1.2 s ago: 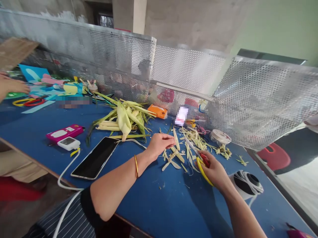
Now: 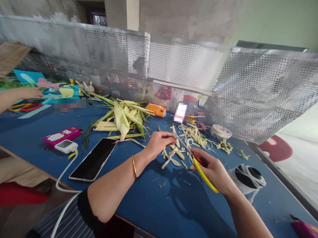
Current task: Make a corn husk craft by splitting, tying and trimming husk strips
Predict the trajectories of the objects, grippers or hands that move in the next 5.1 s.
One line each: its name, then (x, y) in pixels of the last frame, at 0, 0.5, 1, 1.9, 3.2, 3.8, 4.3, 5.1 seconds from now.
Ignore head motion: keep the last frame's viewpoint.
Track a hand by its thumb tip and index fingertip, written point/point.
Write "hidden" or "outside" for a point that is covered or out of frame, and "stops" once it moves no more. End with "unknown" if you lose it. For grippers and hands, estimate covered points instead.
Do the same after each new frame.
scissors with yellow and red handles: (195, 161) (199, 160) (192, 161) (183, 158) (202, 155) (223, 173) stops
small corn husk piece: (176, 137) (175, 137) (170, 132) (168, 136) (172, 135) (188, 153) stops
left hand: (176, 139)/(177, 138) (175, 138)/(175, 138) (171, 132)/(170, 134) (169, 137)/(170, 137) (172, 133)/(171, 135) (190, 150)/(187, 150) (190, 152)/(188, 152) (189, 154)/(189, 159)
right hand: (189, 164)/(189, 151) (192, 160)/(193, 148) (184, 161)/(186, 150) (182, 162)/(183, 150) (201, 155)/(204, 151) (188, 155)/(189, 152) (190, 153)/(189, 155) (195, 155)/(194, 154)

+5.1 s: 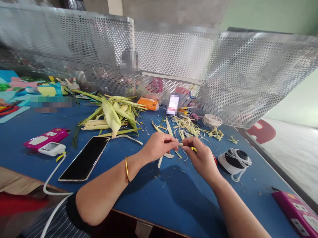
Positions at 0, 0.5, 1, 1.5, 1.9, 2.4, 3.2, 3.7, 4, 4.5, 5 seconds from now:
scissors with yellow and red handles: (195, 150) (195, 148) (185, 147) (184, 152) (185, 151) (184, 152) (191, 153) stops
crossed corn husk craft: (164, 157) (164, 157) (164, 157) (164, 157) (164, 157) (164, 157) (164, 157) (164, 157) (162, 154) (172, 135) (179, 140)
small corn husk piece: (180, 144) (168, 130) (166, 128) (169, 129) (169, 129) (168, 130) (178, 145) (186, 139) (189, 139) (186, 142) (184, 143)
left hand: (180, 144)/(181, 149) (169, 131)/(168, 132) (166, 127)/(166, 129) (167, 128)/(168, 130) (167, 128)/(169, 130) (168, 128)/(168, 130) (179, 144)/(179, 145) (171, 129)/(171, 132) (168, 154)/(166, 152) (172, 133)/(171, 133) (175, 136)/(173, 136)
right hand: (186, 145)/(185, 144) (202, 153)/(202, 144) (178, 151)/(182, 138) (177, 154)/(178, 140) (177, 153)/(178, 140) (178, 149)/(179, 141) (179, 146)/(178, 143) (188, 140)/(187, 142) (191, 137)/(191, 142) (189, 141)/(186, 145) (186, 143)/(185, 145)

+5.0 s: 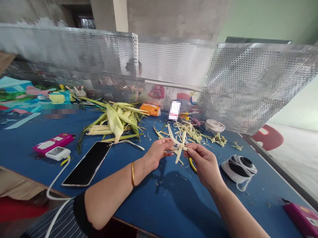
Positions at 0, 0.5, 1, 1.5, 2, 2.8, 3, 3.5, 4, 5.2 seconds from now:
crossed corn husk craft: (181, 146) (178, 148) (176, 145) (179, 152) (181, 151) (186, 150) (185, 151) (182, 154) stops
left hand: (176, 142)/(175, 142) (182, 145)/(180, 149) (177, 143)/(177, 145) (184, 150)/(181, 157) (180, 150)/(181, 153) (184, 151)/(179, 155) (180, 141)/(180, 154) (186, 153)/(185, 155) (185, 149)/(186, 156) (183, 155)/(184, 158)
right hand: (187, 149)/(186, 151) (184, 152)/(183, 155) (201, 142)/(200, 144) (183, 153)/(182, 154) (197, 145)/(196, 146) (199, 143)/(197, 144) (199, 144)/(198, 144) (195, 147)/(194, 148) (192, 148)/(191, 150) (184, 153)/(186, 155)

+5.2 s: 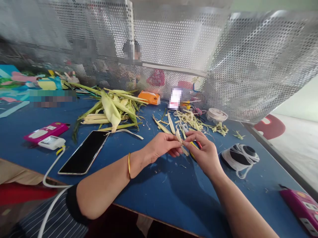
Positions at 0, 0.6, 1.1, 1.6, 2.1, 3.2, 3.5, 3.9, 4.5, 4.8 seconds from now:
crossed corn husk craft: (182, 144) (180, 140) (180, 146) (180, 146) (183, 145) (183, 149) (181, 148) (178, 148) (178, 148) (175, 146)
left hand: (183, 144)/(183, 147) (179, 138)/(179, 143) (180, 152)/(179, 156) (185, 145)/(183, 148) (187, 144)/(183, 143) (188, 146)/(182, 143) (188, 146)/(182, 142) (186, 147)/(180, 143) (184, 146)/(181, 145) (181, 142)/(179, 143)
right hand: (184, 142)/(186, 144) (183, 146)/(178, 146) (182, 146)/(184, 150) (186, 140)/(187, 144) (187, 139)/(188, 143) (184, 140)/(188, 148) (185, 139)/(188, 148) (183, 140)/(187, 149) (183, 140)/(185, 146) (184, 144)/(179, 142)

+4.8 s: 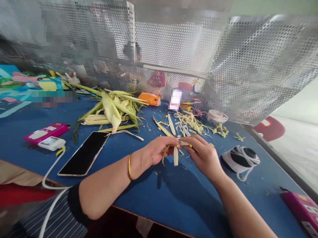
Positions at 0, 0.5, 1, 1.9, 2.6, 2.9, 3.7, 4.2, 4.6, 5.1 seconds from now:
crossed corn husk craft: (176, 147) (178, 148) (176, 148) (176, 148) (180, 145) (172, 139) (173, 143) (174, 144) (174, 144) (172, 138)
black spool of white string: (241, 159) (241, 159) (241, 159) (241, 159) (241, 159) (241, 159) (242, 157) (261, 162) (261, 162) (239, 145)
left hand: (181, 143)/(180, 144) (186, 149)/(183, 148) (181, 146)/(181, 146) (183, 146)/(180, 146) (178, 145)/(181, 148) (175, 137)/(174, 136) (178, 140)/(178, 139) (179, 140)/(178, 140) (179, 140)/(179, 139) (177, 135)/(174, 134)
right hand: (185, 146)/(180, 143) (186, 144)/(188, 149) (186, 145)/(180, 138) (183, 141)/(184, 150) (184, 139)/(183, 145) (241, 133)/(250, 113) (247, 161)/(235, 144) (225, 149)/(222, 152) (227, 137)/(222, 138) (209, 130)/(205, 131)

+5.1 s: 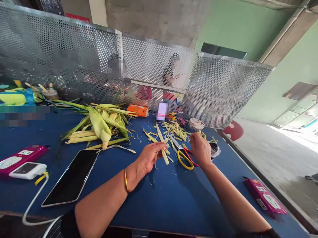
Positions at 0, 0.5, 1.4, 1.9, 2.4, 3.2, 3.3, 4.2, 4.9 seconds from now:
scissors with yellow and red handles: (183, 155) (183, 155) (181, 154) (206, 174) (194, 177) (187, 176) stops
crossed corn husk craft: (163, 149) (165, 160) (158, 154) (157, 151) (157, 151) (154, 147) (154, 148) (156, 148) (157, 151)
left hand: (168, 146)/(165, 145) (172, 155)/(173, 156) (163, 148)/(164, 149) (161, 145)/(162, 145) (161, 145)/(161, 145) (157, 141)/(158, 140) (157, 141)/(158, 141) (159, 141)/(158, 141) (161, 143)/(161, 144)
right hand: (192, 138)/(190, 140) (174, 168)/(173, 174) (190, 160)/(187, 151) (203, 179)/(200, 173) (193, 171)/(186, 175) (187, 176)/(190, 173) (190, 162)/(198, 166) (169, 147)/(168, 145) (175, 142)/(173, 147)

